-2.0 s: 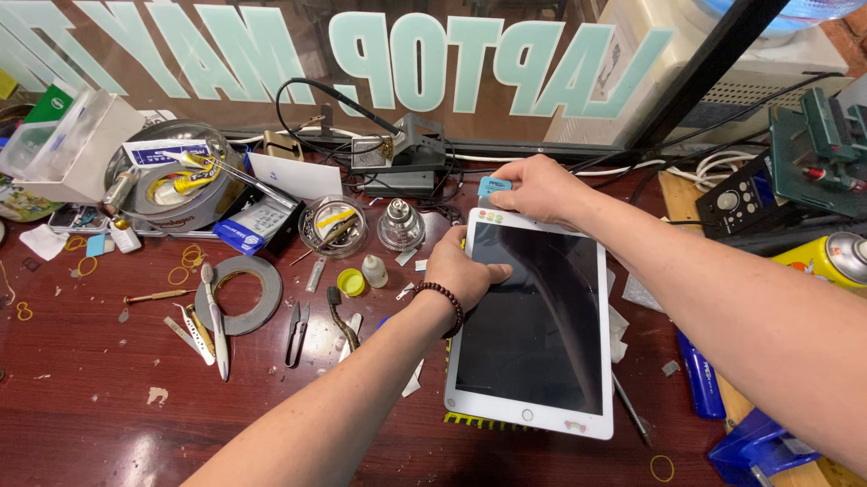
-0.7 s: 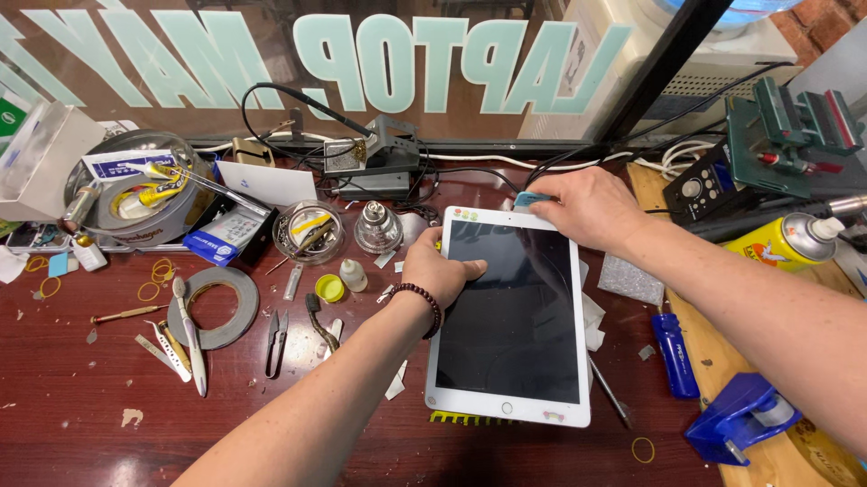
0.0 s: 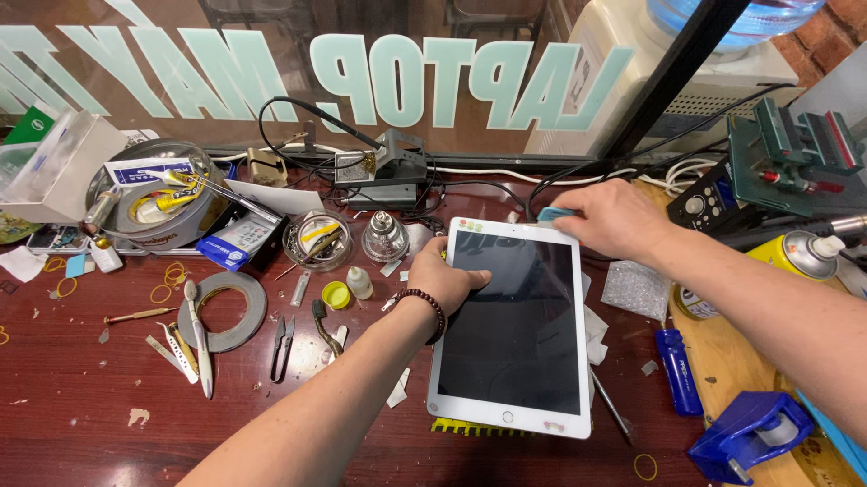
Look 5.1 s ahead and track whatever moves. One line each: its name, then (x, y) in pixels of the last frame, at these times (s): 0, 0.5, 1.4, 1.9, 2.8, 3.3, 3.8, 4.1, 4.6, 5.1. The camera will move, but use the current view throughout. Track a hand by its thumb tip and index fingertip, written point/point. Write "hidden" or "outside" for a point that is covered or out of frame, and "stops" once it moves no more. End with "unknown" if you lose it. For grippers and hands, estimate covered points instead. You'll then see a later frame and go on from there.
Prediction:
white tablet: (511, 325) (511, 326) (541, 337) (530, 335) (523, 334) (519, 335) (513, 340) stops
blue-handled thin pry blade: (553, 215) (562, 216) (402, 201) (415, 162) (574, 221) (570, 221) (566, 229) (563, 230) (559, 227) (567, 223)
orange plastic card: hidden (573, 232) (573, 232) (573, 232) (573, 232) (573, 232) (580, 215) (581, 202) (572, 194) hidden
left hand: (488, 276)/(458, 246) (488, 276)/(457, 245) (496, 283)/(471, 252) (488, 262)/(491, 265) (467, 274)/(455, 268) (460, 255)/(431, 237) (551, 218)/(553, 219) (546, 216)/(544, 221) (545, 203)/(546, 208) (515, 212)/(515, 211)
right hand: (554, 224)/(549, 212) (569, 227)/(564, 215) (410, 206)/(414, 202) (419, 170)/(421, 165) (568, 228)/(575, 229) (564, 227)/(577, 229) (560, 230)/(567, 233) (559, 232)/(567, 233) (555, 227)/(563, 230) (561, 231)/(558, 230)

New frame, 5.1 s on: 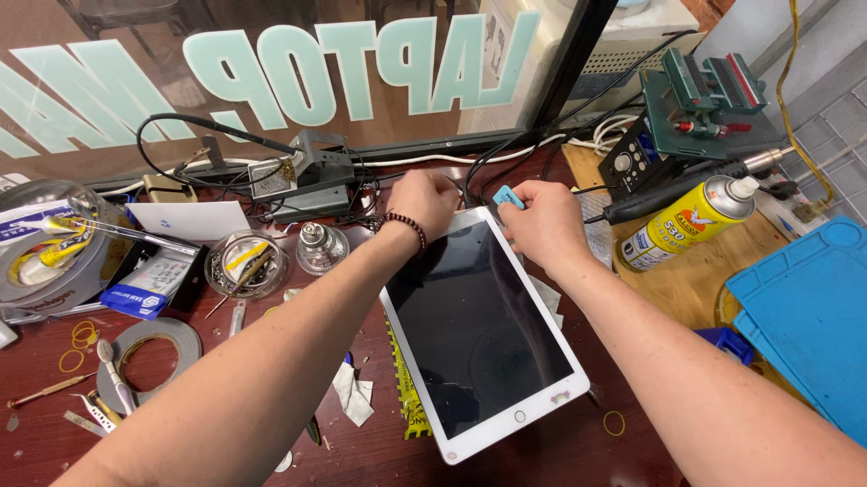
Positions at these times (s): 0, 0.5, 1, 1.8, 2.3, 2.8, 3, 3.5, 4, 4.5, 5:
white tablet: (477, 329) (479, 329) (482, 331) (482, 329) (487, 322) (505, 315) (507, 314) (488, 322) stops
blue-handled thin pry blade: (507, 199) (503, 194) (499, 191) (497, 188) (441, 157) (325, 206) (324, 204) (509, 175) (506, 188) (502, 186) (496, 187)
left hand: (454, 195)/(455, 195) (474, 223)/(470, 206) (474, 225)/(473, 206) (475, 224)/(472, 204) (407, 266)/(372, 254) (437, 301)/(437, 300) (436, 294)/(436, 294) (423, 271)/(423, 260) stops
right hand: (502, 208)/(499, 208) (500, 203)/(496, 206) (495, 198)/(491, 201) (494, 195)/(494, 200) (447, 165)/(441, 153) (333, 209)/(335, 202) (328, 205)/(329, 198) (512, 171)/(510, 170) (507, 189)/(505, 187) (505, 188)/(502, 183) (497, 188)/(501, 181)

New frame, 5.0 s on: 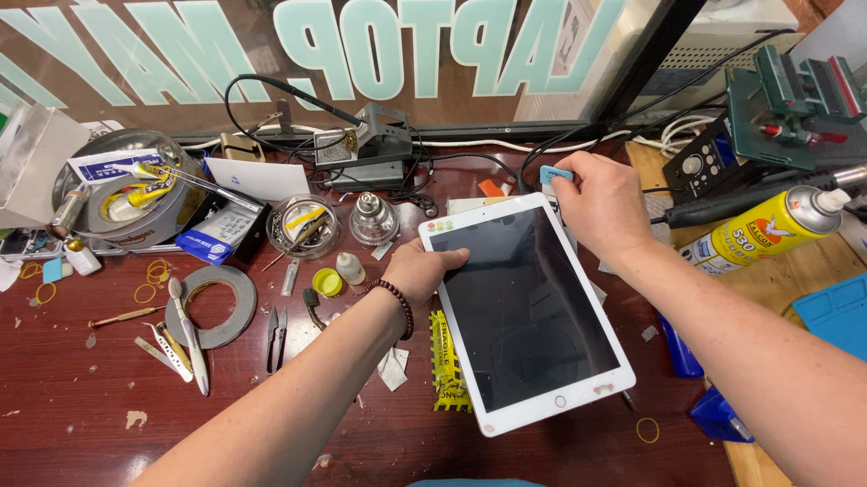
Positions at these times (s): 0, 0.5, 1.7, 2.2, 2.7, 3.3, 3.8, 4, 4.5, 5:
blue-handled thin pry blade: (553, 177) (550, 177) (566, 194) (562, 186) (563, 192) (562, 189) (562, 189) (562, 187) (573, 166) (508, 178)
right hand: (554, 179)/(559, 171) (552, 179)/(556, 175) (564, 201)/(572, 205) (561, 192)/(566, 195) (562, 197)/(568, 199) (562, 196)/(565, 197) (560, 190)/(558, 190) (561, 190)/(560, 188) (573, 169)/(570, 167) (519, 180)/(509, 167)

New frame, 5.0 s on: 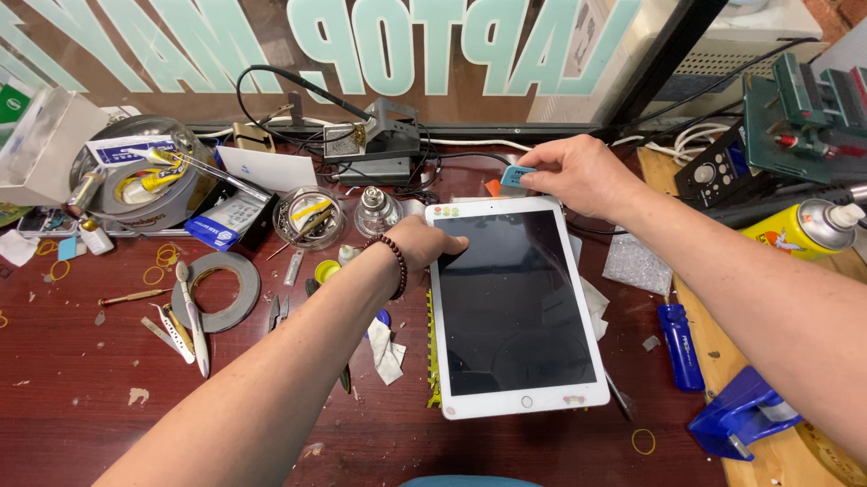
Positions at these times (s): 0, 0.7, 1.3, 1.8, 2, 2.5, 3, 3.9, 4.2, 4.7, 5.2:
blue-handled thin pry blade: (515, 179) (516, 183) (516, 187) (534, 180) (531, 174) (545, 176) (533, 184) (526, 176) (534, 179) stops
left hand: (466, 240)/(464, 240) (458, 238)/(448, 238) (460, 237)/(455, 235) (462, 237)/(455, 232) (464, 235)/(455, 229) (463, 237)/(449, 232) (464, 239)/(460, 233) (466, 239)/(461, 234) (464, 238)/(455, 233) (461, 238)/(443, 244) (464, 237)/(452, 236)
right hand: (525, 181)/(516, 168) (527, 184)/(519, 171) (527, 192)/(518, 179) (545, 186)/(534, 171) (541, 176)/(534, 174) (555, 181)/(545, 168) (542, 183)/(537, 172) (535, 181)/(528, 172) (540, 183)/(532, 171) (541, 178)/(533, 180) (547, 185)/(537, 177)

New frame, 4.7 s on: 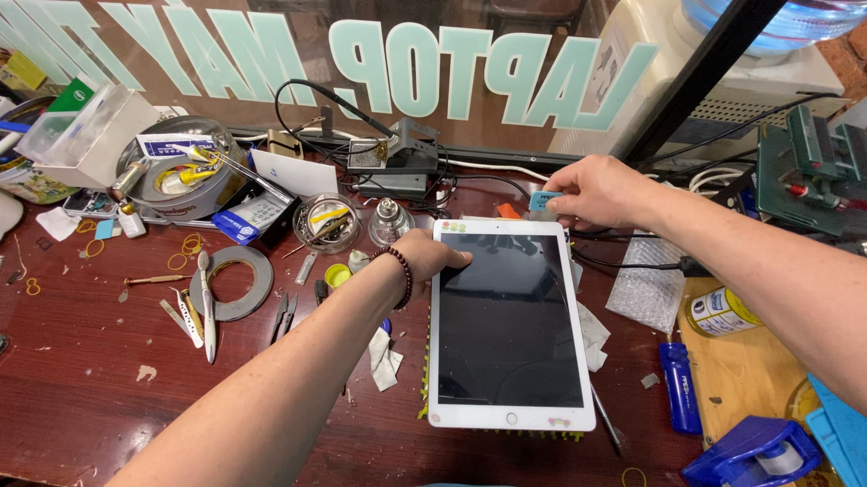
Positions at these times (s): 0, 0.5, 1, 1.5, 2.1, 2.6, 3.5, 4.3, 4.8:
white tablet: (508, 322) (508, 324) (508, 323) (502, 322) (495, 315) (498, 314) (474, 294) (475, 319) (487, 329)
blue-handled thin pry blade: (543, 203) (546, 207) (543, 203) (553, 213) (574, 218) (575, 217) (561, 192) (574, 244) (524, 210)
left hand: (469, 257)/(452, 262) (472, 256)/(461, 255) (471, 258)/(462, 257) (475, 252)/(476, 245) (466, 245)/(465, 255) (458, 238)/(467, 253) (441, 213)/(448, 228) (479, 265)/(475, 216) (491, 271)/(482, 218)
right hand: (553, 207)/(546, 208) (558, 214)/(549, 205) (545, 208)/(538, 208) (560, 219)/(555, 207) (580, 226)/(577, 211) (573, 242)/(581, 193) (586, 222)/(580, 222) (574, 251)/(577, 245) (525, 216)/(528, 211)

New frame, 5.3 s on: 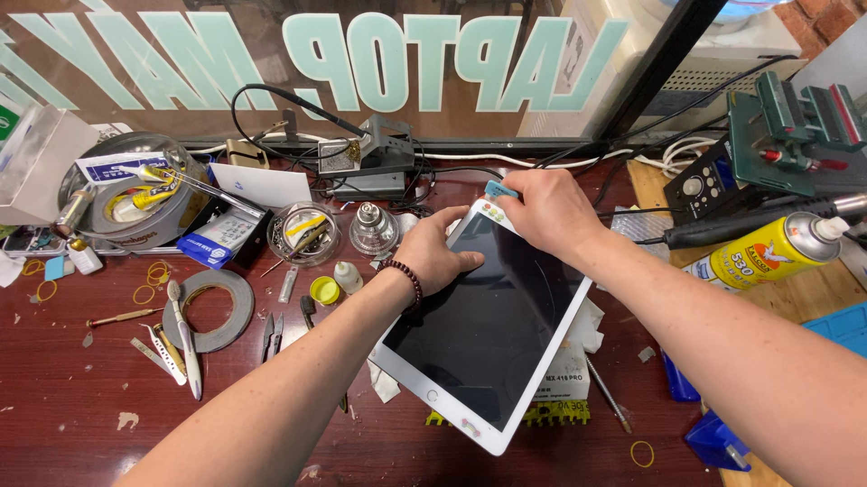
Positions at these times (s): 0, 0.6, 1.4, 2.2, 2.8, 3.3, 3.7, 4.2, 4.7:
blue-handled thin pry blade: (499, 191) (519, 204) (494, 196) (492, 191) (515, 202) (505, 184) (516, 203) (525, 202) (535, 202)
right hand: (499, 198)/(506, 193) (521, 211)/(524, 205) (498, 203)/(500, 199) (494, 201)/(494, 186) (522, 211)/(522, 200) (501, 196)/(501, 200) (524, 215)/(525, 204) (535, 213)/(532, 202) (534, 212)/(529, 208)

